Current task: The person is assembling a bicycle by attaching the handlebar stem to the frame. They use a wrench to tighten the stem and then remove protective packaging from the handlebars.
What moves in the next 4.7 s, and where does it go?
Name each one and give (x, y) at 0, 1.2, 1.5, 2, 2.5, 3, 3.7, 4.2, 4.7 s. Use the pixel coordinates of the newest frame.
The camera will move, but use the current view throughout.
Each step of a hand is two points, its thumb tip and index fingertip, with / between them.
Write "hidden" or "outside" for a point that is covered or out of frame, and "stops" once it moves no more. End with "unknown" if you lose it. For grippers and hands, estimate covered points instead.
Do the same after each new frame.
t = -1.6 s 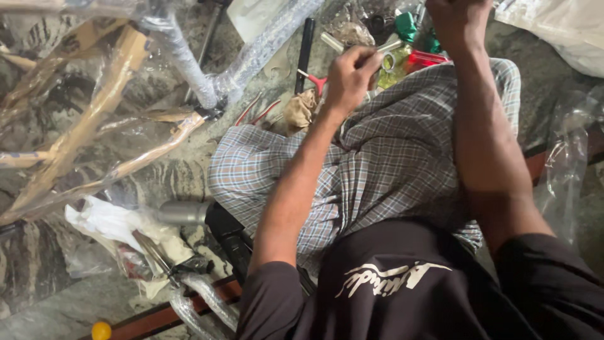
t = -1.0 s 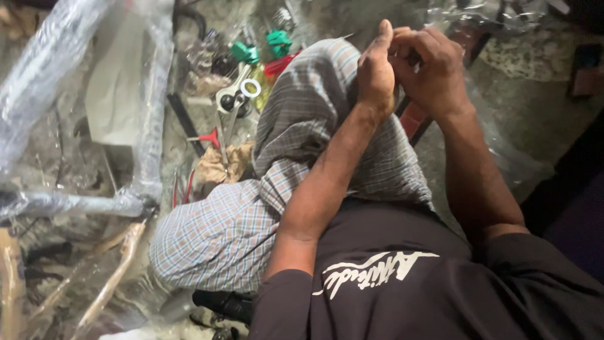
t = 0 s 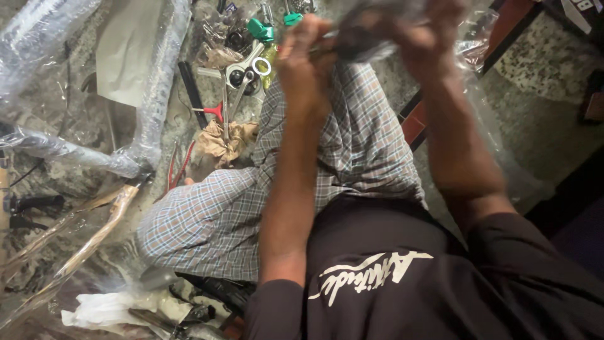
silver water bottle: (363, 36) (211, 82) (207, 88) (234, 79) (232, 99) (239, 94) (241, 76) (226, 57) outside
black bottle cage: hidden (232, 105) (232, 112) (239, 115) (246, 118) (250, 128) (235, 104) (214, 85) outside
clear plastic bottle bag: (377, 26) (172, 78) (175, 81) (208, 61) (185, 78) (207, 79) (211, 80) (187, 82) (191, 118)
left hand: (303, 24)/(314, 24) (214, 84)/(213, 69) (226, 87)/(210, 72) (254, 92)/(228, 78) (243, 95)/(230, 80) (256, 95)/(236, 78) (221, 87)/(225, 87) (172, 95)/(177, 95) (181, 120)/(174, 125)
right hand: (382, 13)/outside (210, 57)/(206, 48) (220, 52)/(221, 49) outside (225, 68)/(221, 53) (236, 47)/(236, 51) (241, 36)/(254, 47) (242, 20)/(242, 22) outside

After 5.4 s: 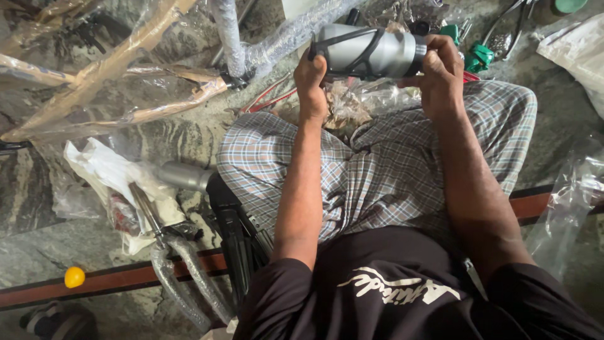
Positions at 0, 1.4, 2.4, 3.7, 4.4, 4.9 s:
silver water bottle: (370, 52) (441, 30) (518, 46) (530, 38) (417, 85) (383, 94)
black bottle cage: (347, 54) (364, 76) (343, 65) (324, 65) stops
clear plastic bottle bag: (368, 99) (368, 99) (368, 99) (368, 99) (373, 125) (378, 89)
left hand: (318, 59)/(327, 48) (344, 67)/(343, 74) (319, 57)/(306, 55) (419, 42)/(405, 53) (354, 63)/(347, 76) (375, 94)/(369, 100)
right hand: (430, 53)/(425, 48) (492, 34)/(498, 15) (527, 64)/(559, 34) (538, 82)/(558, 33) (422, 107)/(440, 71) (394, 81)/(404, 61)

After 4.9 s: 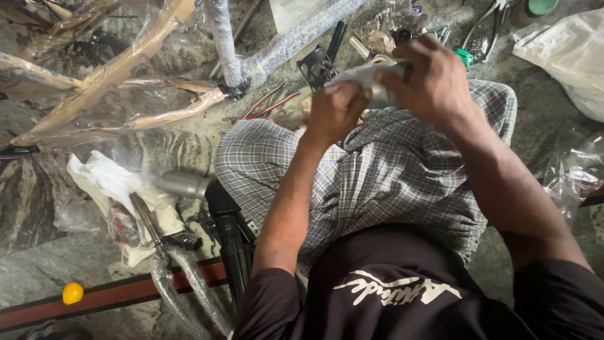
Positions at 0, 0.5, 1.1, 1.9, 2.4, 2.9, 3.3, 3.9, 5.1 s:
silver water bottle: (373, 83) (413, 73) (480, 57) stops
black bottle cage: (316, 68) (316, 68) (316, 68) (316, 68) (316, 68) (316, 68) (336, 106) (333, 95) (333, 95)
clear plastic bottle bag: (368, 80) (367, 61) (471, 47) stops
left hand: (367, 91)/(361, 97) (369, 78)/(371, 88) (289, 71)/(322, 66) (334, 71)/(344, 66) (274, 77)/(278, 74) (295, 58)/(284, 43) (295, 40)/(290, 39) (285, 38)/(282, 36) (275, 35)/(275, 34)
right hand: (384, 77)/(392, 58) (375, 89)/(381, 49) (418, 56)/(410, 60) (349, 86)/(346, 87) (351, 24)/(345, 28) (330, 35)/(328, 33) (323, 86)/(321, 84) (310, 35)/(303, 21) (302, 18)/(302, 20)

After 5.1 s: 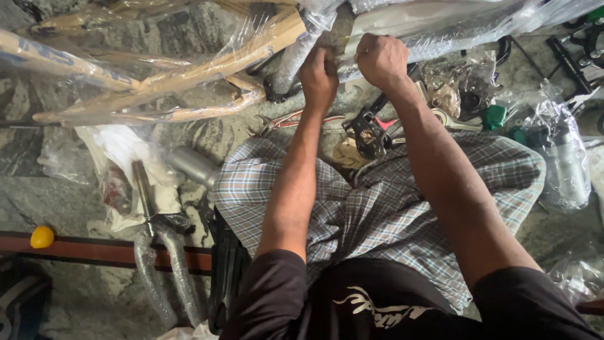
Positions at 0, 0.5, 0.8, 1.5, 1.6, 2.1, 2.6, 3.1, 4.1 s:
left hand: (331, 57)/(332, 57) (338, 73)/(338, 67) (338, 82)/(338, 80) (320, 69)/(317, 64) (318, 71)/(315, 62) (319, 95)/(313, 68) (333, 95)/(321, 66) (345, 90)/(346, 64) (371, 83)/(379, 54)
right hand: (360, 51)/(360, 53) (350, 59)/(352, 51) (351, 57)/(354, 51) (347, 65)/(356, 54) (347, 64)/(355, 53) (348, 64)/(358, 53) (350, 61)/(359, 49) (377, 58)/(382, 40) (387, 56)/(395, 40)

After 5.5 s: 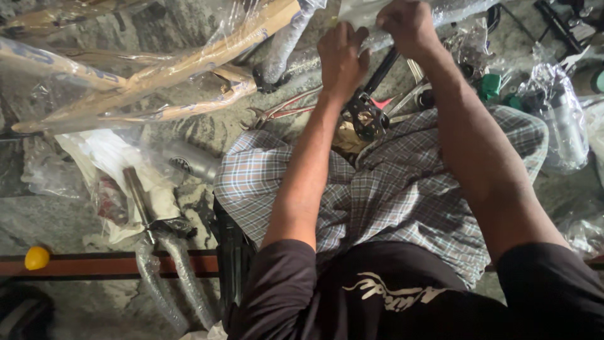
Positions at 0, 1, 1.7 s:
black bottle cage: (366, 115) (370, 121) (346, 129)
red three-way hex wrench: (381, 103) hidden (369, 111)
right hand: (385, 22)/(383, 21) (379, 107)/(385, 104) (379, 112)/(386, 106)

